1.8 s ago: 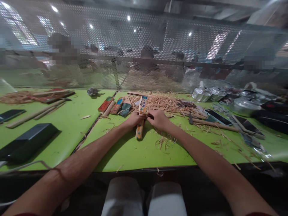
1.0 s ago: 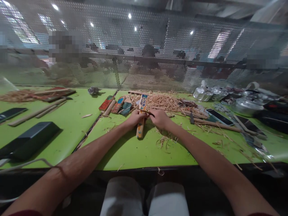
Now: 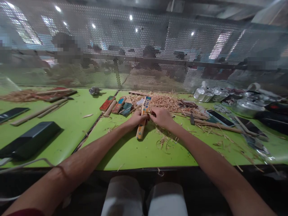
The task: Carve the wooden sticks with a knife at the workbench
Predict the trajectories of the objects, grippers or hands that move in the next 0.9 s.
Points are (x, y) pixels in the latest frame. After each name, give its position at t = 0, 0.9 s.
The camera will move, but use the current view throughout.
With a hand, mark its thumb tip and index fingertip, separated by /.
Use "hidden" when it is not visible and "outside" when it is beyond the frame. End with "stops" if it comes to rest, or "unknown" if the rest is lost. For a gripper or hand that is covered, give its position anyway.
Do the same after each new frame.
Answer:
thin carving knife: (150, 113) (156, 110)
left hand: (150, 117)/(148, 118) (151, 111)/(146, 114)
right hand: (151, 114)/(152, 115) (161, 110)/(156, 108)

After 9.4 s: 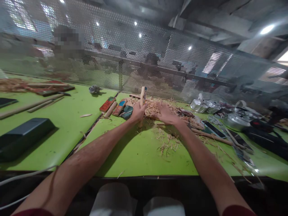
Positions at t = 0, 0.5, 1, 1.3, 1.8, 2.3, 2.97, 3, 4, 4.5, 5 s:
flat wooden stick with printed label: (142, 104) (141, 106) (142, 106) (143, 106) (145, 106) (146, 105) (148, 106) (148, 106) (154, 108) (151, 110) (151, 110)
thin carving knife: hidden hidden hidden (163, 109) (159, 102) (160, 103) (156, 105) (156, 105) (175, 101) (156, 110) (160, 105)
left hand: (146, 104)/(144, 107) (146, 104)/(144, 107) (146, 105)/(144, 108) (146, 105)/(145, 108) (147, 108)/(146, 109) (148, 110)/(148, 108) (149, 112)/(148, 111) (149, 112)/(148, 111) (155, 115)/(154, 113) stops

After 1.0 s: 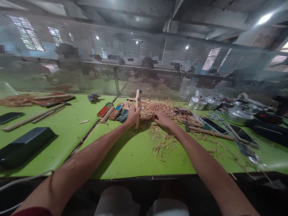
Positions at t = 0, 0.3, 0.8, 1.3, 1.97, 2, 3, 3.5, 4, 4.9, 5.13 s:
flat wooden stick with printed label: (137, 109) (138, 108) (140, 108) (142, 107) (144, 107) (144, 107) (149, 109) (146, 111) (146, 111) (145, 111) (149, 108)
thin carving knife: hidden (159, 110) (154, 103) (154, 103) (151, 106) (151, 106) (170, 101) (152, 111) (155, 106) (154, 107) (157, 104)
left hand: (141, 107)/(140, 110) (141, 107)/(140, 110) (142, 110)/(142, 110) (144, 111)/(143, 110) (145, 113)/(144, 112) (145, 114)/(144, 112) (150, 116)/(150, 114) (152, 114)/(147, 113) (150, 115)/(148, 113) (149, 116)/(147, 114) (153, 115)/(150, 111)
right hand: (157, 119)/(155, 119) (159, 112)/(158, 109) (158, 108)/(156, 105) (157, 107)/(152, 103) (154, 109)/(152, 106) (154, 110)/(151, 107) (171, 103)/(169, 104) (154, 111)/(152, 112) (158, 107)/(157, 108) (156, 108)/(157, 109) (159, 107)/(157, 105)

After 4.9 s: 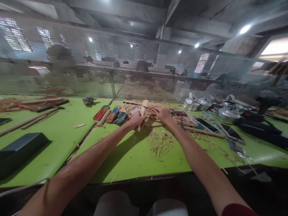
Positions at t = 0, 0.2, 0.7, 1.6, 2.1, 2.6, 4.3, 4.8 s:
flat wooden stick with printed label: (142, 113) (146, 111) (143, 110) (146, 113) (149, 111) (153, 118) (142, 117) (139, 117)
thin carving knife: (151, 109) (153, 106) (148, 111) (154, 108) (157, 108) (163, 105) (147, 114) (149, 107)
left hand: (147, 118)/(145, 116) (151, 116)/(147, 113) (149, 117)/(144, 115) (151, 119)/(147, 118) (151, 121)/(149, 119) (152, 127)/(150, 122) (147, 127)/(144, 122) (147, 127)/(143, 122)
right hand: (153, 110)/(154, 111) (156, 109)/(153, 107) (150, 112)/(148, 111) (157, 109)/(155, 107) (159, 109)/(159, 109) (164, 107)/(165, 108) (153, 114)/(152, 114) (154, 107)/(156, 108)

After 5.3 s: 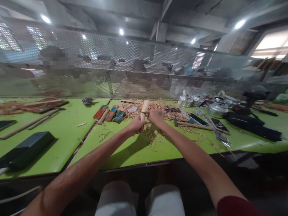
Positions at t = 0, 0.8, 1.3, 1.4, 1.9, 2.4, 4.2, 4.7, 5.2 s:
flat wooden stick with printed label: (143, 114) (137, 115) (136, 121) (138, 123) (138, 125) (134, 122) (131, 127) (129, 123) (136, 127)
thin carving knife: (147, 113) (143, 108) (153, 112) (155, 113) (144, 119) (141, 114) (138, 114) (136, 120) (141, 117)
left hand: (146, 124)/(144, 120) (142, 123)/(139, 118) (139, 133)/(138, 128) (141, 131)/(139, 127) (142, 134)/(140, 130) (139, 132)/(137, 128) (137, 135)/(132, 133) (138, 131)/(132, 129) (143, 136)/(138, 133)
right hand: (151, 115)/(152, 114) (148, 107)/(147, 108) unknown

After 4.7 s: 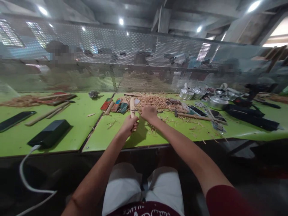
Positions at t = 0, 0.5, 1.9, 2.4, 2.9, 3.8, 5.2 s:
flat wooden stick with printed label: (133, 113) (139, 117) (133, 127) (140, 127) (138, 127) (138, 135) (137, 128)
thin carving knife: (139, 111) (143, 108) (157, 104) (145, 116) (156, 105) (156, 108) (142, 115)
left hand: (141, 120)/(135, 118) (145, 124)/(140, 121) (143, 134)/(135, 133) (148, 131)/(141, 130) (148, 135)/(140, 133) (147, 139)/(141, 137) (144, 135)/(139, 133)
right hand: (144, 111)/(143, 110) (148, 106)/(147, 108) (160, 103)/(161, 104) (149, 114)/(149, 115) (158, 104)/(158, 106) (155, 108)/(156, 109) (147, 111)/(146, 111)

